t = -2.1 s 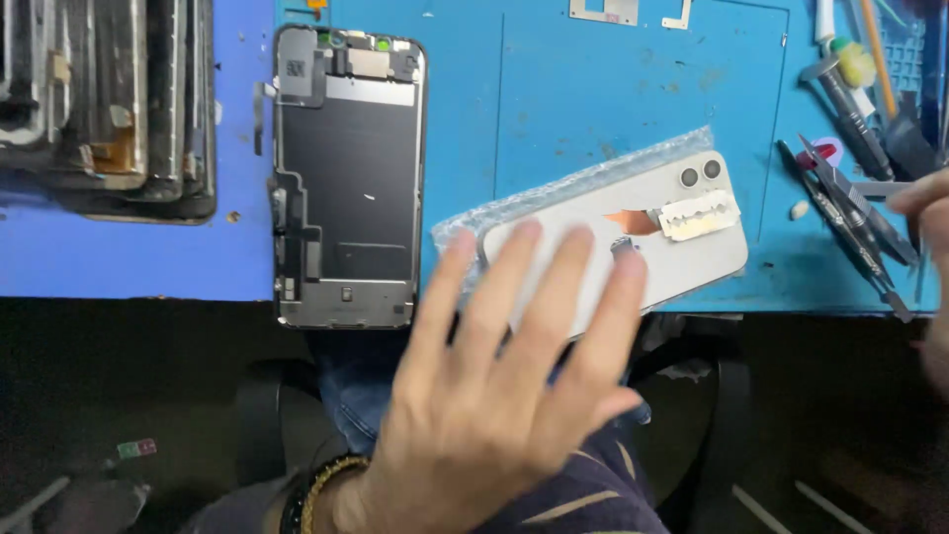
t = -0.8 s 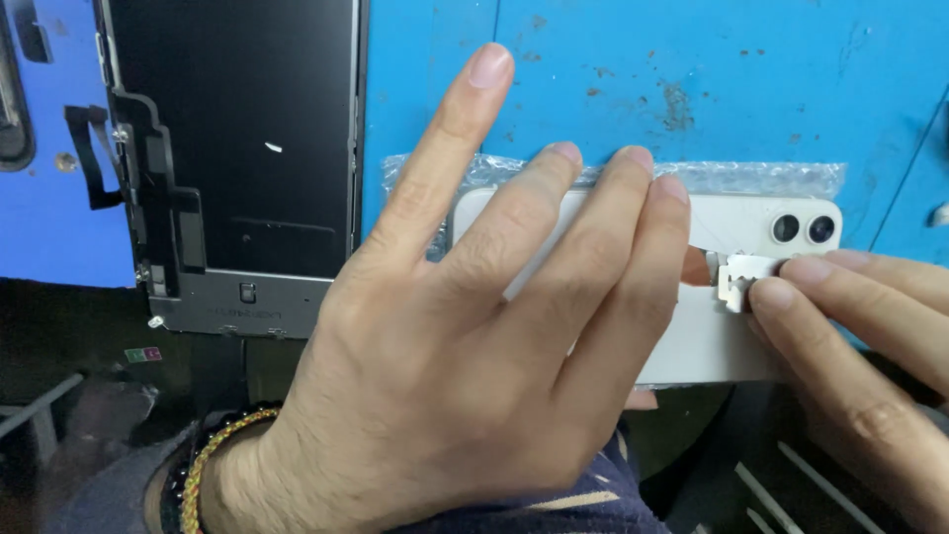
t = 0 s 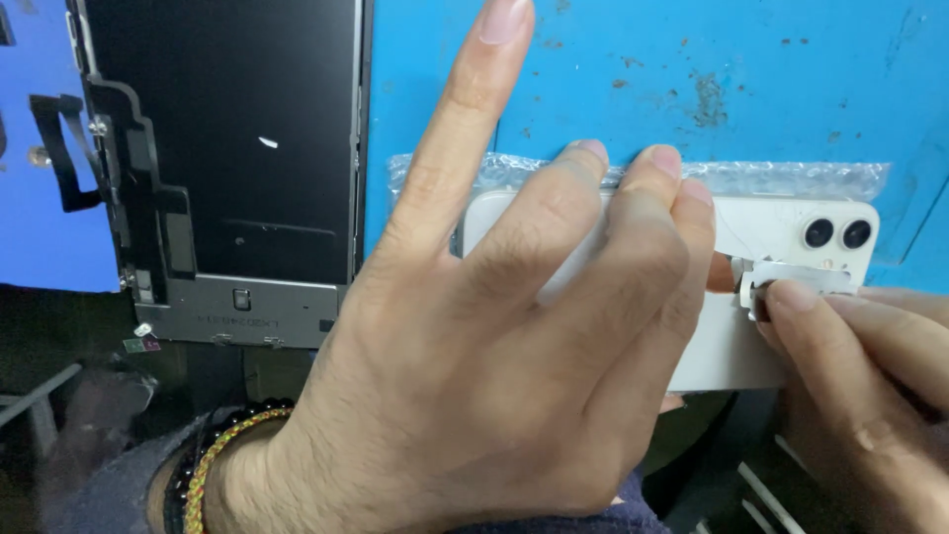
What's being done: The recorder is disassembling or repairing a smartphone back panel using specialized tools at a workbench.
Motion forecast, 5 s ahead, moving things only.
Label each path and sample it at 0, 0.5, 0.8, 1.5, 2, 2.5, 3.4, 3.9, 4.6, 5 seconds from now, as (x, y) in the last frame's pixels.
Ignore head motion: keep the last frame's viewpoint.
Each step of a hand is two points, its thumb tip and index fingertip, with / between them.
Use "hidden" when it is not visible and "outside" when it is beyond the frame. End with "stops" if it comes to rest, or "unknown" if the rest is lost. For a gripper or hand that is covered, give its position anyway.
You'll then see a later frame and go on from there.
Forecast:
white smartphone with cracked back: (675, 289) (670, 297) (660, 302) (653, 304) (658, 293) (650, 301) stops
clear bubble wrap sheet: (652, 181) (648, 188) (636, 192) (628, 196) (631, 184) (624, 189) stops
left hand: (622, 277)/(650, 212) (645, 285)/(652, 216) (645, 283)/(646, 218) (638, 292)/(640, 227) (606, 287)/(632, 215) (590, 285)/(621, 220) (589, 284)/(626, 218) (587, 283)/(622, 216) (598, 288)/(625, 212) (620, 278)/(624, 215)
right hand: (779, 358)/(778, 300) (779, 363)/(785, 308) (814, 376)/(806, 321) (812, 346)/(781, 314) (810, 356)/(795, 290) (802, 361)/(788, 301) (806, 362)/(775, 296) (810, 352)/(778, 292) (789, 347)/(784, 303) (808, 355)/(778, 295)

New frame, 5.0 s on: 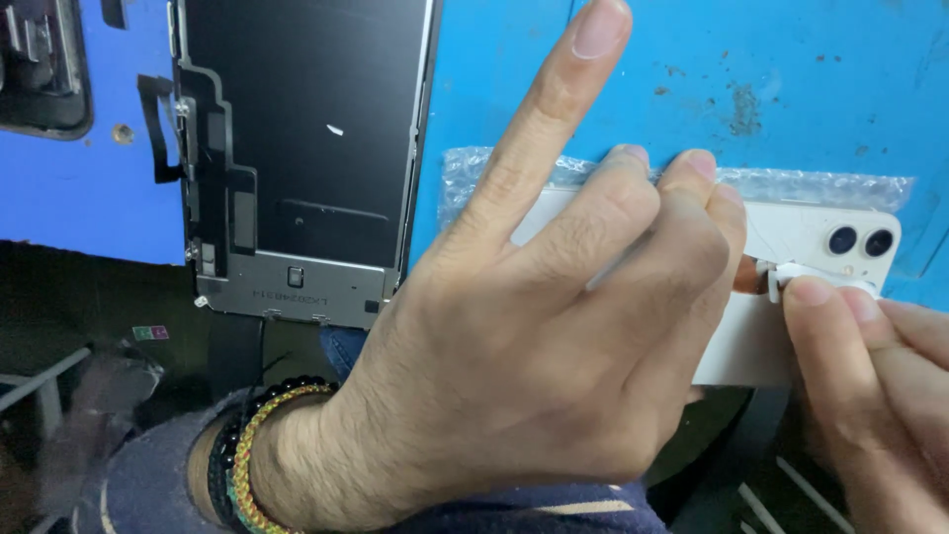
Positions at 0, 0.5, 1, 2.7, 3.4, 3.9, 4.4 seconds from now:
white smartphone with cracked back: (694, 288) (696, 287) (701, 304) (770, 339) (742, 316) (714, 281) (702, 255)
double-edged razor blade: (821, 285) (824, 286) (830, 303) hidden outside hidden hidden
thin flexible dark metal pry strip: hidden hidden hidden outside outside (884, 285) (854, 281)
clear bubble wrap sheet: (679, 182) (681, 182) (691, 196) (802, 229) (781, 204) (711, 178) (687, 162)
left hand: (661, 265)/(667, 206) (658, 265)/(672, 201) (676, 280)/(685, 211) (762, 425)/(788, 226) (757, 423)/(776, 205) (726, 269)/(719, 191) (710, 250)/(684, 192)
right hand: (826, 356)/(800, 296) (813, 351)/(797, 295) (818, 386)/(793, 301) outside unknown

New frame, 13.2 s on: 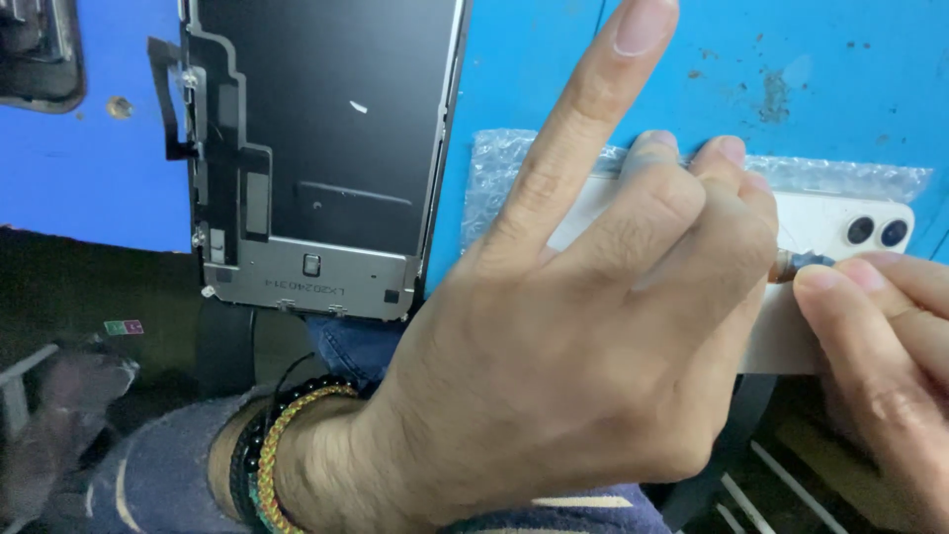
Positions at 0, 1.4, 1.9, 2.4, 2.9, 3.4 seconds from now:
white smartphone with cracked back: (718, 277) (722, 287) (710, 285) (708, 280) (701, 267) (699, 266)
thin flexible dark metal pry strip: (817, 264) (826, 275) (816, 269) (807, 264) (799, 259) (794, 256)
clear bubble wrap sheet: (697, 171) (710, 180) (703, 178) (694, 177) (679, 168) (676, 168)
left hand: (642, 267)/(669, 212) (635, 275)/(663, 230) (648, 278)/(681, 223) (716, 280)/(698, 210) (665, 268)/(681, 202) (644, 259)/(667, 197)
right hand: (815, 339)/(818, 274) (827, 354)/(814, 290) unknown

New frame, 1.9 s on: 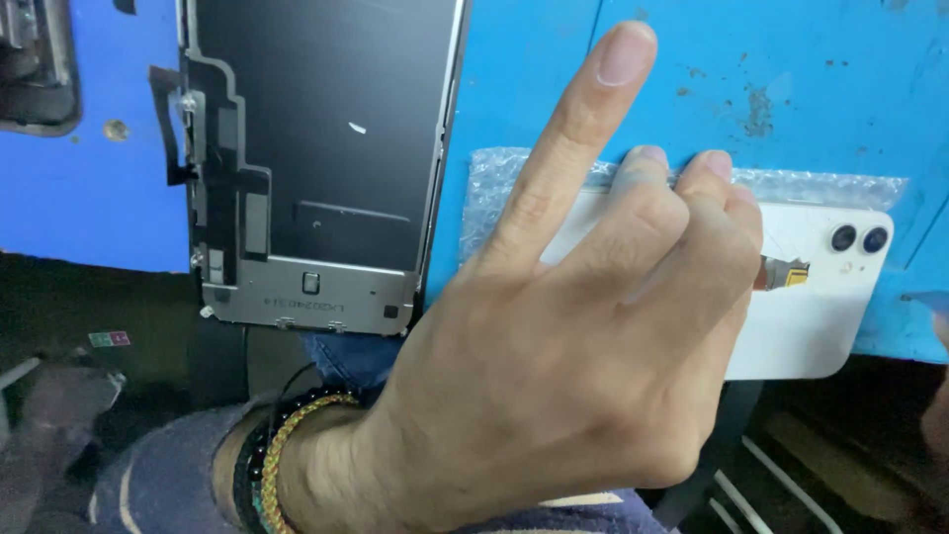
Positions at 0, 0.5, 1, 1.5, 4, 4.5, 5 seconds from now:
white smartphone with cracked back: (697, 285) (693, 281) (688, 271) (687, 269) (770, 300) (830, 293) (844, 330)
thin flexible dark metal pry strip: (809, 268) (800, 264) (792, 261) (788, 258) hidden hidden outside
clear bubble wrap sheet: (687, 182) (677, 182) (664, 174) (660, 174) (741, 184) (894, 192) (907, 202)
left hand: (638, 280)/(668, 226) (702, 280)/(683, 213) (653, 270)/(667, 205) (634, 261)/(653, 201) (721, 283)/(680, 275) (878, 420)/(762, 250) (886, 301)/(830, 216)

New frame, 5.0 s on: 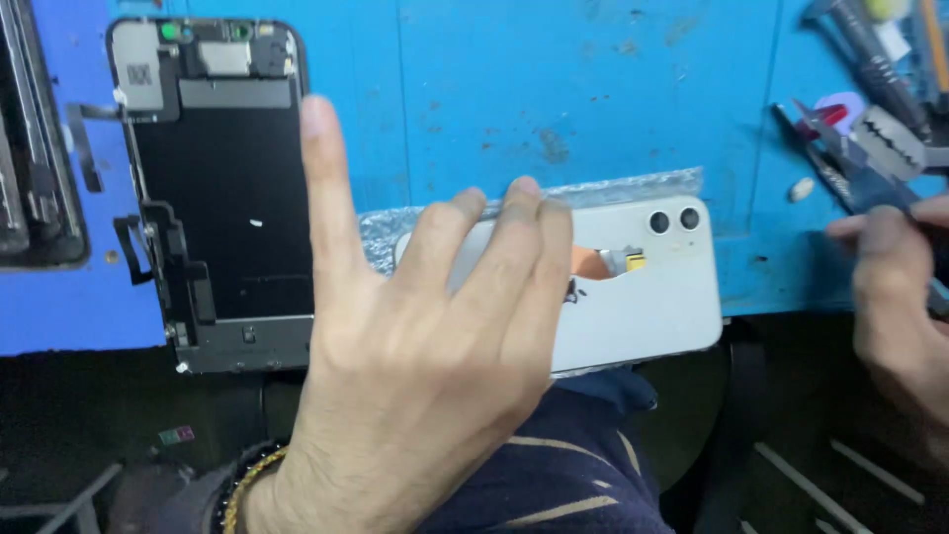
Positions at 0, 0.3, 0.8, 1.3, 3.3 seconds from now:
white smartphone with cracked back: (560, 289) (608, 313) (702, 389) (731, 416) (499, 272)
thin flexible dark metal pry strip: (899, 200) (742, 209) (762, 228) stops
clear bubble wrap sheet: (549, 200) (592, 234) (722, 286) (756, 299) (471, 247)
left hand: (581, 262)/(532, 217) (586, 370)/(582, 227) (653, 438)/(682, 264) (636, 449)/(738, 229) unknown
right hand: (865, 250)/(890, 246) (767, 204)/(817, 186) outside outside (660, 374)/(697, 391)

